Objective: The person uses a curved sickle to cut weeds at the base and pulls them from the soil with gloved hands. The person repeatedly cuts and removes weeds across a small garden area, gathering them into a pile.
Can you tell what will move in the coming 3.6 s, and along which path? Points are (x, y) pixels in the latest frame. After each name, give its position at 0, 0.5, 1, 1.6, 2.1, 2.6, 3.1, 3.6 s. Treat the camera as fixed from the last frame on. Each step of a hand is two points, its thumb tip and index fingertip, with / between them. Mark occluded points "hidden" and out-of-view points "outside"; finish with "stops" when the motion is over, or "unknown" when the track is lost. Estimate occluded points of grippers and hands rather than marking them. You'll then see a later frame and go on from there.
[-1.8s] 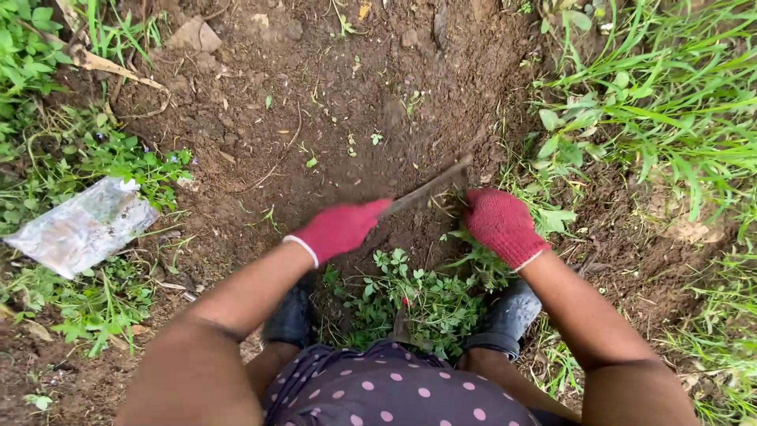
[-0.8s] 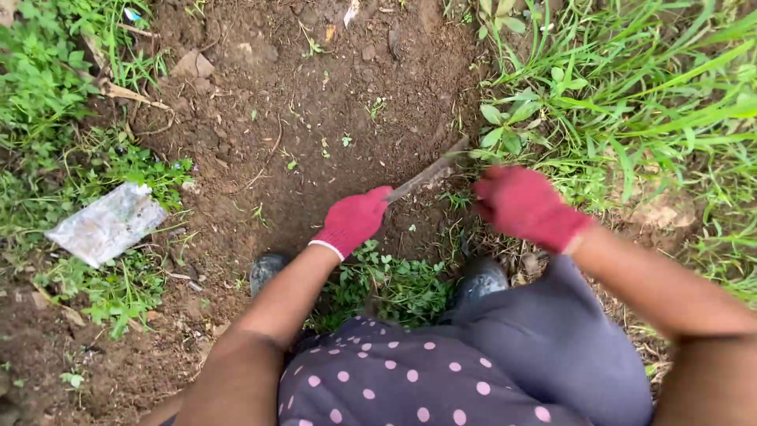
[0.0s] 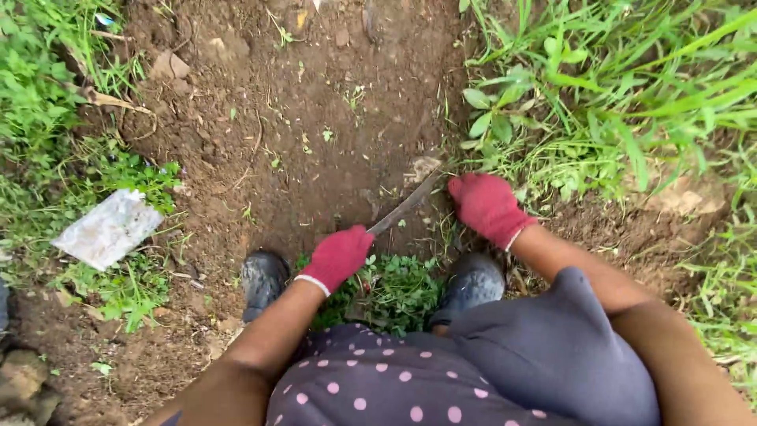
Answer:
curved sickle: (405, 206) (403, 164) (356, 122) (410, 180) (402, 200) (420, 177) (414, 172) (360, 60)
muddy brown rag: (423, 169) (423, 169) (423, 169) (423, 169) (431, 215) (494, 215) (460, 216) (460, 216)
broad-leaved green weed: (492, 114) (492, 114) (492, 114) (492, 114) (492, 114) (492, 114) (492, 114) (520, 98)
left hand: (373, 232)/(359, 243) (363, 217)/(350, 227) (362, 194)/(359, 210) (370, 230)/(361, 235) (375, 212)/(358, 227) (382, 211)/(371, 220) (387, 191)/(379, 214) (374, 150)/(370, 125)
right hand: (461, 193)/(464, 196) (465, 198)/(471, 197) (499, 217)/(504, 217) (461, 207)/(452, 157) (473, 226)/(470, 223) (536, 211)/(541, 210) (492, 215)/(489, 207) (505, 133)/(507, 145)

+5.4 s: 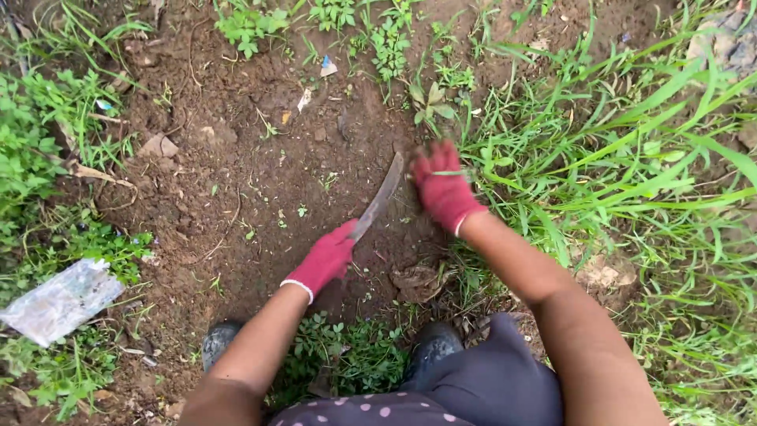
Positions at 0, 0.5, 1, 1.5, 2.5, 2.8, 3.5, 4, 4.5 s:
curved sickle: (381, 199) (427, 177) (394, 142) (410, 114) (461, 211) (439, 198) (465, 186) (473, 206) (466, 211)
pale rosette weed: (431, 104) (431, 104) (431, 104) (423, 92) (455, 233) (455, 246) stops
left hand: (355, 238)/(360, 221) (395, 205)/(400, 211) (377, 177)/(378, 181) (405, 184)/(419, 163) (414, 226)/(429, 209) (421, 213)/(428, 211) (428, 218)/(438, 201) (432, 217)/(440, 198) (444, 205)/(460, 198)
right hand: (426, 181)/(417, 163) (478, 178)/(478, 189) (473, 231)/(479, 234) (459, 276)/(464, 266) (497, 210)/(495, 213) (505, 238)/(506, 237) (482, 247)/(489, 240) (513, 218)/(519, 222) (463, 292)/(474, 302)

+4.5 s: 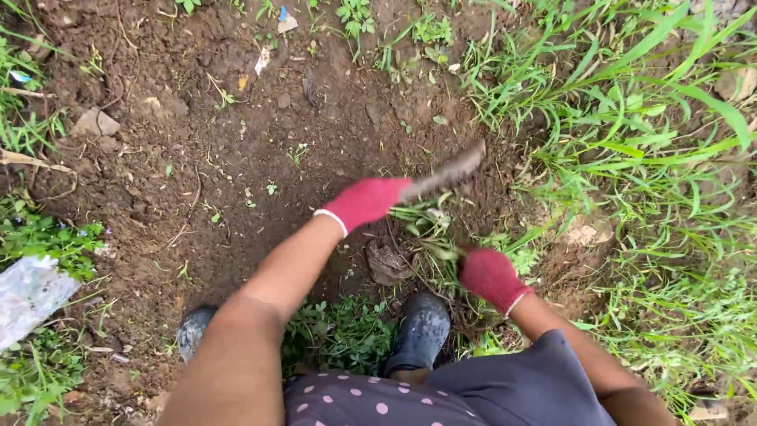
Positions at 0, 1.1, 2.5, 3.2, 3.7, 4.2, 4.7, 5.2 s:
curved sickle: (445, 175) (455, 154) (424, 192) outside outside outside outside (0, 220)
clear plastic bag: (32, 298) (32, 298) (32, 298) (32, 298) (26, 311) (21, 316) stops
left hand: (421, 171)/(437, 161) (419, 167)/(428, 175) (373, 212)/(388, 200) outside outside outside outside (27, 231)/(36, 226)
right hand: (445, 259)/(456, 267) (460, 245)/(473, 253) (488, 274)/(485, 225) (274, 169)/(256, 122) outside (88, 159)/(95, 151) (75, 155)/(73, 151) outside

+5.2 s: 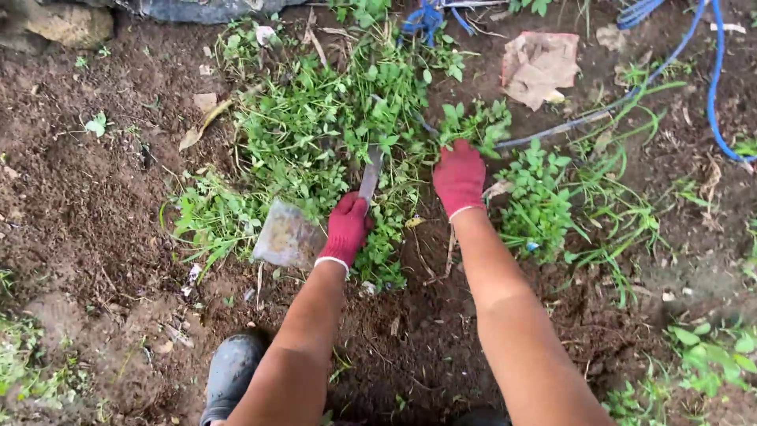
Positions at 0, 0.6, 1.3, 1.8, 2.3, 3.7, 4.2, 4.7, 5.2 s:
curved sickle: (371, 173) (375, 170) (368, 166) (363, 171) (393, 183) (475, 230) (498, 82) (496, 47) (517, 119)
crumpled brown paper: (539, 67) (539, 67) (539, 67) (539, 67) (539, 67) (539, 67) (539, 67) (539, 67) (559, 134)
small leafy weed clump: (475, 125) (470, 130) (445, 138) (448, 199) hidden (478, 247) (472, 236) (479, 238) (479, 244)
dry tan husk strip: (452, 246) (452, 246) (452, 246) (452, 246) (504, 264) (482, 289) stops
left hand: (362, 200)/(365, 196) (362, 200)/(365, 198) (360, 196)/(363, 193) (356, 204)/(361, 199) (357, 222)/(362, 215) (448, 247)/(452, 241) (471, 128)/(473, 121) (473, 79)/(476, 67) (471, 121)/(477, 122)
right hand: (446, 165)/(452, 160) (431, 174)/(442, 170) (460, 159)/(466, 162) (453, 224)/(458, 223) (440, 203)/(445, 191) (503, 254)/(502, 256) (491, 238)/(490, 245) (495, 233)/(499, 240) (491, 231)/(497, 242)

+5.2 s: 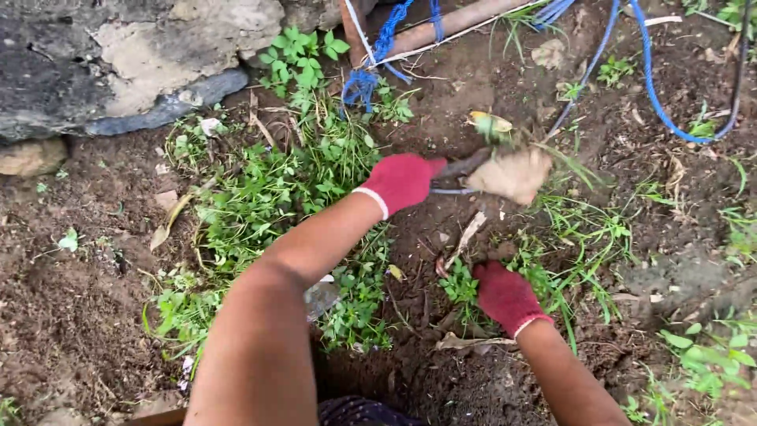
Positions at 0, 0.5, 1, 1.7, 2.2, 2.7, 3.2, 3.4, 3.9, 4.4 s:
curved sickle: (466, 164) (455, 178) (458, 159) (480, 149) (472, 162) (444, 112) (468, 97) (484, 134) (503, 173) (501, 191)
crumpled brown paper: (511, 174) (517, 187) (520, 181) (484, 258) (490, 253) (495, 244) (496, 243) (496, 239) (496, 249) (485, 252)
gray-blue cord: (551, 133) (551, 133) (551, 133) (551, 133) (551, 133) (532, 101) (584, 104) (577, 178) stops
yellow and white wrapper: (490, 122) (500, 134) (500, 134) (487, 124) (469, 130) (466, 101) (496, 106) stops
small leafy weed clump: (460, 285) (460, 282) (477, 207) (451, 292) (455, 286) (455, 273) (457, 276) (455, 274) (458, 282) (457, 283)
left hand: (419, 176)/(427, 172) (408, 196)/(408, 190) (440, 172)/(433, 169) (468, 156)/(448, 167) (439, 179)/(446, 175) (418, 154)/(417, 145) (438, 153)/(440, 144) (448, 176)/(448, 176) (480, 186)/(470, 191) (467, 202)/(476, 189)
right hand: (471, 268)/(480, 276) (484, 282)/(484, 275) (508, 196)/(509, 177) (482, 284)/(477, 270) (482, 267)/(482, 262) (485, 269)/(480, 261) (485, 270)/(480, 259) (483, 269)/(478, 260) (486, 269)/(483, 262) (477, 290)/(478, 267)

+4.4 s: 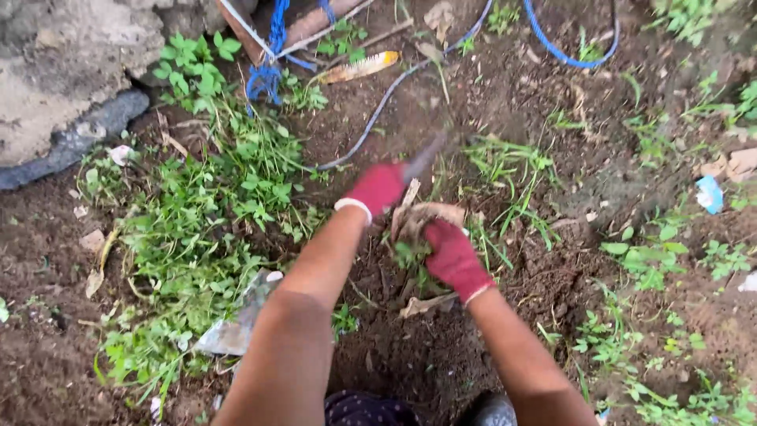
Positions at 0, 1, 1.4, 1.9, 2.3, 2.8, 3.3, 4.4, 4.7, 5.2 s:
curved sickle: (426, 155) (412, 100) (418, 120) (454, 188) (418, 121) (449, 175) (422, 133) (338, 120) (353, 121) (354, 128)
crumpled brown paper: (428, 218) (418, 226) (417, 229) (420, 231) (421, 229) (416, 227) (415, 230) (383, 188) (303, 166) (303, 166)
small leafy weed clump: (409, 253) (399, 265) (400, 269) (398, 270) (401, 267) (397, 266) (397, 268) (351, 203) hidden hidden
left hand: (397, 173)/(404, 159) (398, 155)/(398, 148) (405, 184)/(406, 186) (429, 188)/(417, 197) (401, 183)/(401, 174) (414, 187)/(422, 176) (421, 177)/(412, 186) (313, 183)/(306, 153) (347, 187)/(348, 171) (338, 191)/(336, 192)
right hand: (429, 255)/(425, 233) (422, 269)/(420, 249) (421, 271)/(419, 251) (420, 268)/(419, 252) (422, 268)/(422, 252) (416, 270)/(415, 250) (418, 269)/(417, 254) (366, 222)/(363, 198) (384, 214)/(393, 185) (431, 254)/(433, 250)

